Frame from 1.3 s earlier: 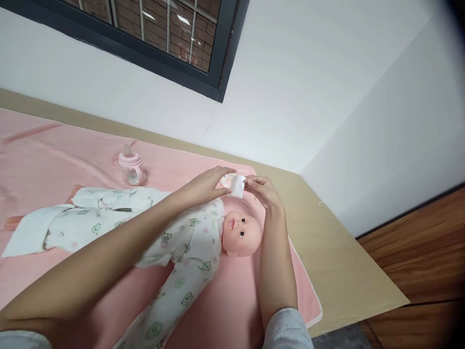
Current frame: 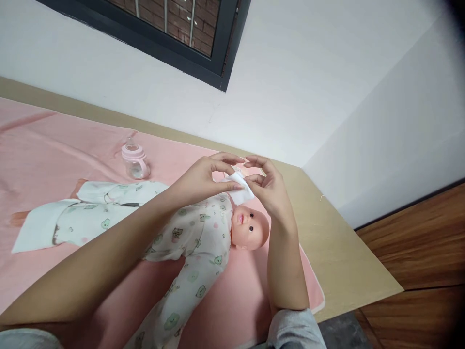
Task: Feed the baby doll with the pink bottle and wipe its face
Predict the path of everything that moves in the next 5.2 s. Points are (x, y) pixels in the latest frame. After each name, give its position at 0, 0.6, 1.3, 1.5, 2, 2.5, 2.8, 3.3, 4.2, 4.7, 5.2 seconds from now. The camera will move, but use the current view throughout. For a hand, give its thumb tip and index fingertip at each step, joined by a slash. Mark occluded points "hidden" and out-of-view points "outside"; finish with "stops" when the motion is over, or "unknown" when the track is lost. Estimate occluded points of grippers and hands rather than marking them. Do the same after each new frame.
white wipe: (240, 188) (235, 198) (235, 223) (235, 223) (233, 219) (235, 212) (237, 210) (241, 204) (243, 208) (240, 206) (239, 219)
left hand: (243, 187)/(243, 183) (242, 194)/(235, 196) (234, 220)/(231, 222) (232, 220)/(230, 222) (228, 215)/(226, 217) (230, 210)/(236, 211) (234, 210)/(237, 213) (232, 204)/(240, 209) (233, 208)/(243, 214) (230, 205)/(240, 211) (228, 217)/(231, 226)
right hand: (242, 179)/(246, 159) (256, 175)/(259, 164) (244, 192)/(242, 189) stops

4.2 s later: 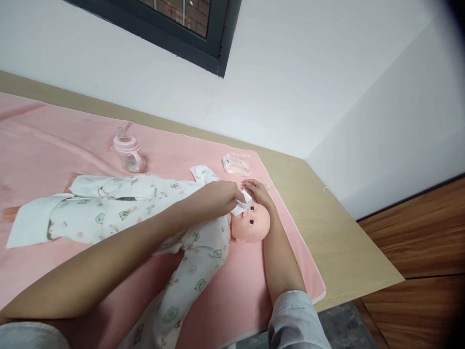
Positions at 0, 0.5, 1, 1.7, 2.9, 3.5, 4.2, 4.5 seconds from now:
white wipe: (243, 201) (239, 199) (238, 212) (236, 212) (241, 199) (245, 204) (243, 201) (234, 180)
left hand: (232, 201)/(242, 207) (228, 198)/(239, 204) (226, 210)/(230, 220) (230, 208)/(228, 214) (230, 199)/(238, 205) (231, 203)/(243, 212) (230, 201)/(243, 208) (227, 186)/(237, 188)
right hand: (245, 183)/(245, 182) (246, 183)/(245, 182) (246, 183)/(245, 182) (246, 183)/(245, 182) (246, 183)/(246, 182) (246, 183)/(246, 182) (246, 183)/(246, 182) (252, 174)/(251, 170)

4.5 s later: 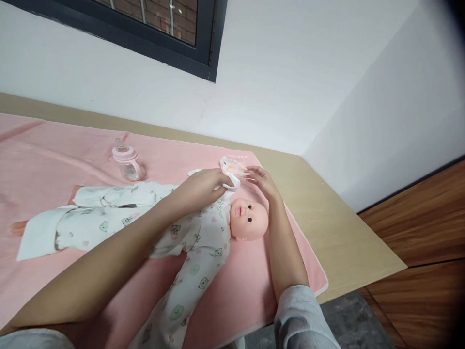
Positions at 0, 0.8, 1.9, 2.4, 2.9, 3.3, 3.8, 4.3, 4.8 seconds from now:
white wipe: (230, 181) (219, 175) (235, 165) (236, 165) (236, 165) (236, 165) (236, 165) hidden hidden
pink baby bottle: (127, 161) (127, 161) (127, 161) (127, 161) (129, 162) (131, 162) (165, 146) (216, 164) (218, 166)
clear bottle cap: hidden hidden hidden (256, 177) (260, 184) (261, 188) (269, 174) (246, 154) (235, 157)
left hand: (223, 187)/(234, 188) (202, 163)/(205, 163) (110, 128)/(104, 119) (118, 139)/(105, 124) unknown
right hand: (248, 173)/(247, 170) (234, 178)/(225, 180) (241, 170)/(241, 162) (257, 174)/(254, 171) (260, 183)/(264, 175) (258, 187)/(268, 178) (262, 171)/(271, 167) (234, 166)/(251, 131) (213, 179)/(244, 132)

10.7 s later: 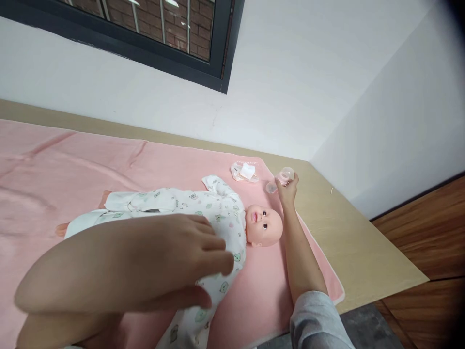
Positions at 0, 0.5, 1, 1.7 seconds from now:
pink baby bottle: (278, 181) (264, 168) (246, 174) (187, 151)
clear bottle cap: (288, 174) (284, 154) (261, 162) (288, 160)
right hand: (277, 179)/(295, 173) (267, 167)/(284, 149) (242, 184)/(253, 158) (275, 163)/(282, 154)

